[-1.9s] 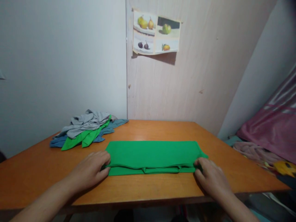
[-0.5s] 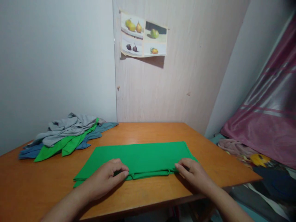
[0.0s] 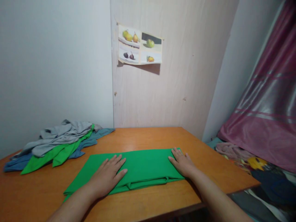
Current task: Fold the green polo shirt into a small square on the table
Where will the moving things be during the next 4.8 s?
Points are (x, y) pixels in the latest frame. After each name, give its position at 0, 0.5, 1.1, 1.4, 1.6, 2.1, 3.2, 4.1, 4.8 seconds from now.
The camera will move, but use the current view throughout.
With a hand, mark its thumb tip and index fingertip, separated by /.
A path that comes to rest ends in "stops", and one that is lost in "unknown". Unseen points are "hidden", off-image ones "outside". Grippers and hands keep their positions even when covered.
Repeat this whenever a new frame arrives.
left hand: (126, 171)/(126, 160) (127, 171)/(126, 161) (126, 171)/(126, 160) (126, 171)/(125, 160) (126, 172)/(125, 160) (127, 172)/(126, 160) (128, 171)/(126, 160) (128, 173)/(126, 162) (87, 155)/(90, 157)
right hand: (168, 158)/(171, 151) (180, 146)/(182, 150) (177, 146)/(177, 142) (176, 146)/(174, 144) (175, 148)/(172, 145) (177, 144)/(176, 141) (142, 165)/(147, 152) unknown

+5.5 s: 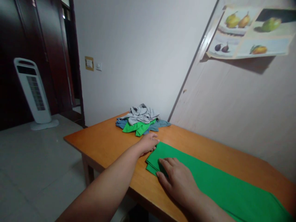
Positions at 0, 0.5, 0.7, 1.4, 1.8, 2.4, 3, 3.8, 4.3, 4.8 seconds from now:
left hand: (159, 141)/(158, 138) (155, 140)/(157, 136) (156, 142)/(158, 139) (157, 145)/(156, 144) (155, 139)/(158, 137) (162, 152)/(163, 145) (173, 162)/(174, 153) (175, 185)/(174, 152) (173, 186)/(174, 154) (179, 180)/(178, 158)
right hand: (160, 173)/(159, 162) (164, 164)/(163, 168) (170, 160)/(169, 164) (163, 176)/(163, 178) (162, 178)/(160, 179) (175, 171)/(171, 168) (199, 190)/(194, 185) (199, 197)/(195, 199) (194, 196)/(191, 197) (239, 199)/(229, 195)

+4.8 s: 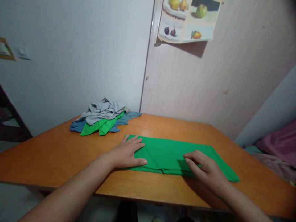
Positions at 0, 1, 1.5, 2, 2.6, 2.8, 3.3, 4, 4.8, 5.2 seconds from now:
left hand: (146, 165)/(145, 145) (163, 176)/(168, 162) (166, 174)/(172, 162) (166, 173)/(170, 169) (167, 176)/(167, 174) (166, 160)/(164, 164) (160, 155)/(158, 145) (164, 169)/(158, 144) (152, 150)/(146, 140) (152, 149)/(148, 141)
right hand: (188, 161)/(183, 160) (181, 171)/(178, 169) (183, 172)/(183, 176) (177, 153)/(173, 154) (158, 154)/(160, 142) (158, 155)/(159, 143) (157, 154)/(160, 143) (154, 150)/(156, 143) unknown

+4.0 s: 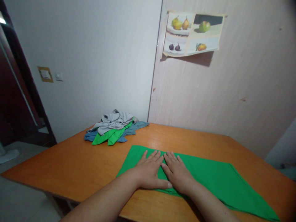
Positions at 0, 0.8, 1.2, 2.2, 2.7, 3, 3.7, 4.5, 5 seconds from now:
left hand: (171, 188)/(165, 157) (159, 164)/(153, 152) (158, 163)/(155, 152) (170, 167)/(162, 152) (172, 168)/(163, 152) (190, 169)/(180, 155) unknown

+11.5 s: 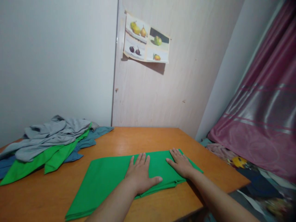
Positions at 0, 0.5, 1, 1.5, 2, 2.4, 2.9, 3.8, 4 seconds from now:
right hand: (167, 160)/(171, 151) (172, 158)/(175, 151) (175, 158)/(177, 150) (189, 147)/(186, 146) (173, 160)/(176, 152) (162, 164)/(162, 155) (163, 162)/(162, 157) (163, 166)/(162, 158) (163, 166)/(162, 158)

